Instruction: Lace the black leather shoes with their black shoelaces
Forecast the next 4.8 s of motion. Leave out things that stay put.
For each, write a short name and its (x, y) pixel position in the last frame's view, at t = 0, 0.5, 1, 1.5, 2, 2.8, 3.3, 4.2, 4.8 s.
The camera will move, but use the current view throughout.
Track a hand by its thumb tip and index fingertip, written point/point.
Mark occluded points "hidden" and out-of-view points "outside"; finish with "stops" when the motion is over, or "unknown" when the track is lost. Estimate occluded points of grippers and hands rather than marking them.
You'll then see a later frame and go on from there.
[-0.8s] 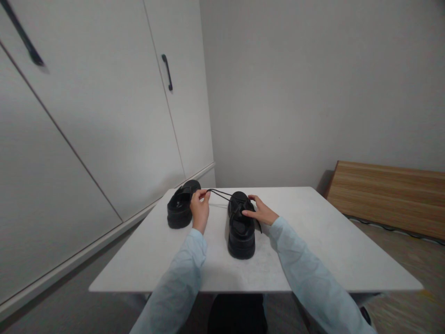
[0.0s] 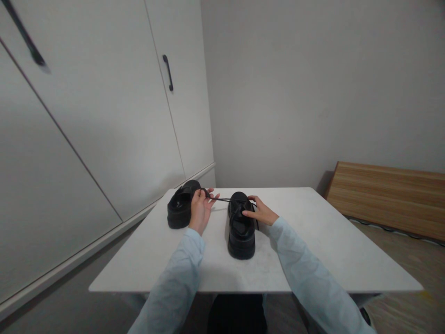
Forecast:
black shoelace: (213, 197) (224, 200) (222, 204) (221, 199) (215, 195) (214, 197) (219, 195) (213, 191) (230, 205)
left hand: (204, 190)/(205, 194) (226, 200)/(226, 196) (225, 204)/(226, 205) (218, 198)/(220, 201) (213, 192)/(215, 195) (213, 191)/(213, 196) (217, 195)/(218, 198) (209, 194)/(211, 193) (233, 203)/(236, 203)

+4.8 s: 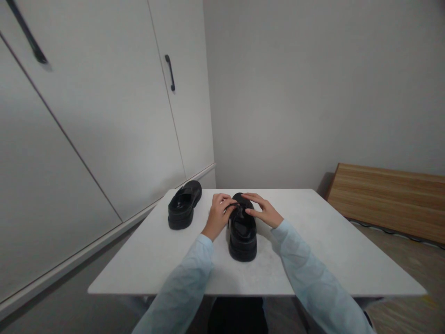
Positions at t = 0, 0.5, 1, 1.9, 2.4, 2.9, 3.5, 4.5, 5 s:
black shoelace: (232, 206) (240, 211) (230, 206) (217, 191) (211, 188) (209, 197) (207, 201) stops
left hand: (234, 204)/(237, 204) (243, 212)/(246, 210) (238, 206)/(238, 202) (215, 190)/(219, 189) (209, 195)/(210, 192) (206, 200)/(209, 198) (227, 195)/(228, 196) (245, 227)/(248, 233) (244, 230)/(246, 227)
right hand: (246, 211)/(241, 196) (237, 223)/(236, 210) (246, 203)/(246, 203) (246, 203)/(247, 196) (246, 204)/(246, 200) (246, 205)/(245, 202) (247, 207)/(245, 203) (253, 206)/(250, 199) (255, 206)/(254, 202)

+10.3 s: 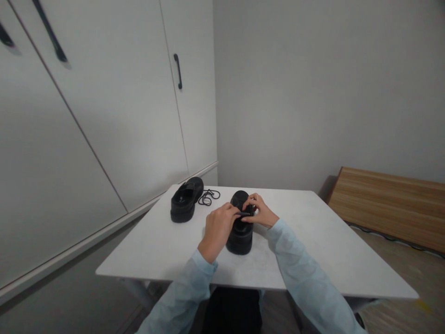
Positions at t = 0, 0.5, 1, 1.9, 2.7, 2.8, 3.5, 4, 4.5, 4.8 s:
gray insole: (243, 214) (244, 221) (238, 225) (237, 223) (228, 239) (221, 249) (228, 217) (222, 212) (211, 198) (210, 200)
left hand: (239, 215)/(240, 215) (237, 224)/(239, 224) (224, 237)/(230, 238) (241, 217)/(228, 218) (229, 224)/(216, 231) (229, 226)/(215, 232) (225, 207)/(222, 214) (216, 204)/(219, 204) (205, 197)/(208, 185) (206, 199)/(210, 195)
right hand: (241, 220)/(243, 210) (245, 206)/(240, 208) stops

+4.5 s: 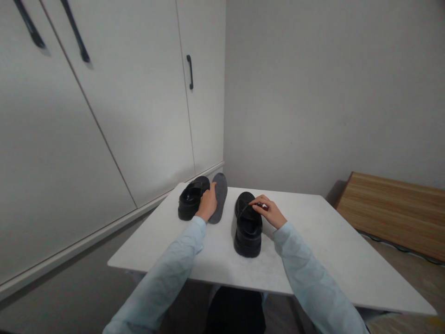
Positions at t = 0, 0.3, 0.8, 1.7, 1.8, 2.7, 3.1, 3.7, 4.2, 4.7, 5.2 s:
black leather shoe: (248, 225) (247, 225) (247, 225) (248, 222) (248, 222) (250, 220) (247, 221) (228, 201) (218, 195) stops
left hand: (212, 196)/(216, 184) (213, 198)/(216, 195) (216, 201)/(217, 203) (262, 232)/(257, 218) (263, 242)/(258, 224) (251, 252)/(258, 229) (249, 250)/(256, 227) (225, 223)/(232, 205) (217, 215)/(222, 200) (216, 215)/(223, 199) (216, 217)/(220, 197)
right hand: (253, 205)/(249, 206) (253, 205)/(249, 206) (252, 206)/(249, 206) (252, 208)/(251, 206) (253, 208)/(251, 206) (261, 200)/(263, 208) (262, 202)/(263, 206) (263, 203)/(263, 205) (262, 204)/(262, 205) stops

